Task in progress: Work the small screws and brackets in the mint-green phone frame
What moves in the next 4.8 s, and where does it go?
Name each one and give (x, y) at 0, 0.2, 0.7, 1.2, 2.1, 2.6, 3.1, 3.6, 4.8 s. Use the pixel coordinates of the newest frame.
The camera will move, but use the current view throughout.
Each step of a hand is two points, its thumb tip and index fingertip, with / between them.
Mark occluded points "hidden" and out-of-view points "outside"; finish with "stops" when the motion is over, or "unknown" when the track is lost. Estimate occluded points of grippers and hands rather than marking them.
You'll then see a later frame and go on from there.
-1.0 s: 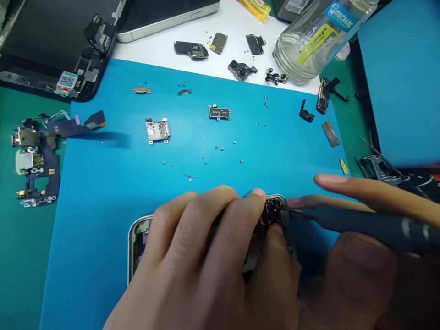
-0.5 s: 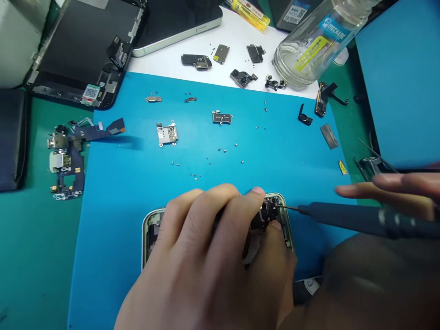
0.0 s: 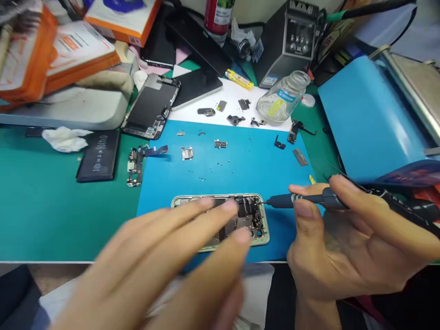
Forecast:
mint-green phone frame: (220, 221) (220, 221) (230, 229) (258, 217) (257, 219) stops
dark contoured-handle screwdriver: hidden (294, 195) (317, 188) (320, 187) (325, 194) stops
black charging-port flex cable: (140, 162) (140, 162) (140, 162) (140, 162) (246, 220) (245, 227) (243, 232) (245, 235) (245, 239)
left hand: (211, 254)/(241, 227) (173, 245)/(178, 226) (200, 253)/(201, 226) (272, 242)/(233, 206) (269, 254)/(239, 235) (249, 236)/(244, 224) (247, 238)/(252, 227) (247, 248)/(258, 236) (252, 269)/(249, 253)

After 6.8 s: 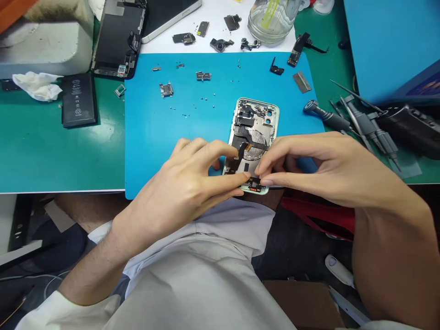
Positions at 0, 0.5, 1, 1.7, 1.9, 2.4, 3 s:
mint-green phone frame: (251, 146) (252, 145) (252, 145) (258, 158) (274, 167) (236, 128) (190, 119)
black charging-port flex cable: (244, 177) (243, 176) (244, 177) (247, 188) (258, 202) (230, 192) (194, 185)
left hand: (240, 188)/(246, 180) (242, 187)/(250, 178) (244, 188)/(250, 178) (239, 170)/(235, 145) (246, 181)/(253, 146) (244, 181)/(220, 137) (197, 173)/(181, 132)
right hand: (259, 177)/(257, 175) (259, 175)/(255, 167) (255, 196)/(254, 183) (265, 196)/(253, 193) (278, 203)/(260, 211) (263, 201)/(263, 199) (197, 186)/(200, 172)

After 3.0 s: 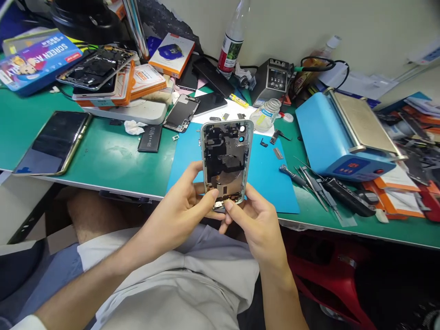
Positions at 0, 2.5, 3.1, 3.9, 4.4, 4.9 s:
mint-green phone frame: (225, 166) (181, 147) (183, 145) (181, 141) stops
gray metal precision screwdriver: (319, 188) (296, 176) (264, 159) (218, 160) (210, 156) (209, 157)
left hand: (230, 189)/(221, 170) (180, 177)/(173, 156) (174, 169)/(187, 166) (180, 169)/(183, 171) stops
right hand: (224, 197)/(221, 193) (298, 167)/(316, 149) (256, 149)/(276, 137) (214, 141)/(226, 134) (201, 142)/(214, 135) (202, 143)/(214, 136)

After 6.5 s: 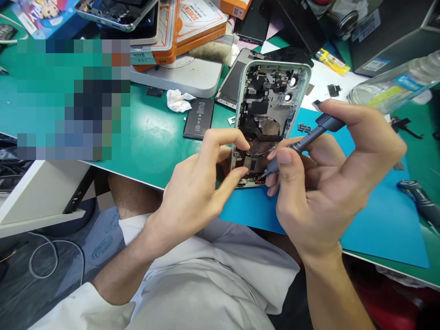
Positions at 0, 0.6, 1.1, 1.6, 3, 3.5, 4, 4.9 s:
mint-green phone frame: (268, 124) (265, 127) (263, 135) (254, 137) (253, 148) (263, 127) (256, 132) (255, 126)
gray metal precision screwdriver: (299, 147) (283, 140) (282, 143) (275, 145) outside (392, 149) (369, 153) (295, 144)
left hand: (239, 169)/(243, 149) (238, 169)/(240, 149) (238, 170)/(239, 155) (239, 172)/(237, 161) (244, 176)/(232, 164) (280, 176)/(260, 156) (262, 183)/(259, 168) (252, 173)/(267, 161)
right hand: (280, 149)/(314, 106) (281, 131)/(294, 98) (279, 128)/(283, 103) (273, 129)/(281, 108) outside (382, 142)/(439, 106) (388, 129)/(413, 97) (299, 128)/(315, 103)

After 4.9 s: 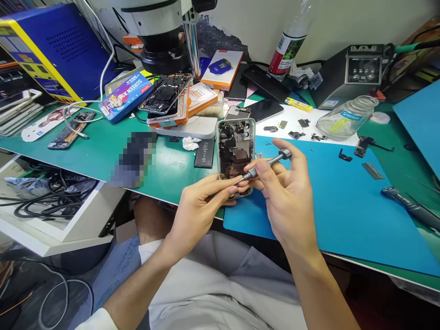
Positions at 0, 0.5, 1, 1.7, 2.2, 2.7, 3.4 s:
gray metal precision screwdriver: (262, 166) (262, 166) (286, 164) (260, 170) (248, 170) (244, 167) (240, 167)
left hand: (239, 187)/(247, 178) (239, 186)/(246, 175) (233, 196)/(244, 178) (233, 196)/(231, 190) (232, 191)/(232, 186) (231, 191)/(230, 183) (230, 196)/(229, 186)
right hand: (256, 157)/(271, 141) (255, 158)/(271, 143) (278, 152)/(307, 134) (247, 165)/(265, 147) (238, 171)/(246, 148) (240, 167)/(245, 144) (231, 153)/(239, 145)

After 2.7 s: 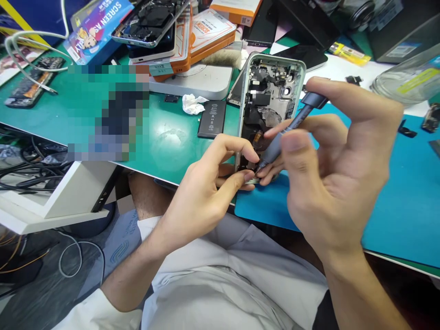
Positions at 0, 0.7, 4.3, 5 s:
mint-green phone frame: (268, 115) (260, 125) (368, 204) (359, 200)
gray metal precision screwdriver: (289, 131) (273, 135) hidden outside
left hand: (252, 171)/(253, 160) (248, 178)/(252, 163) (308, 214)/(322, 176) (297, 203)/(295, 181)
right hand: (278, 133)/(302, 85) (262, 111)/(279, 95) unknown

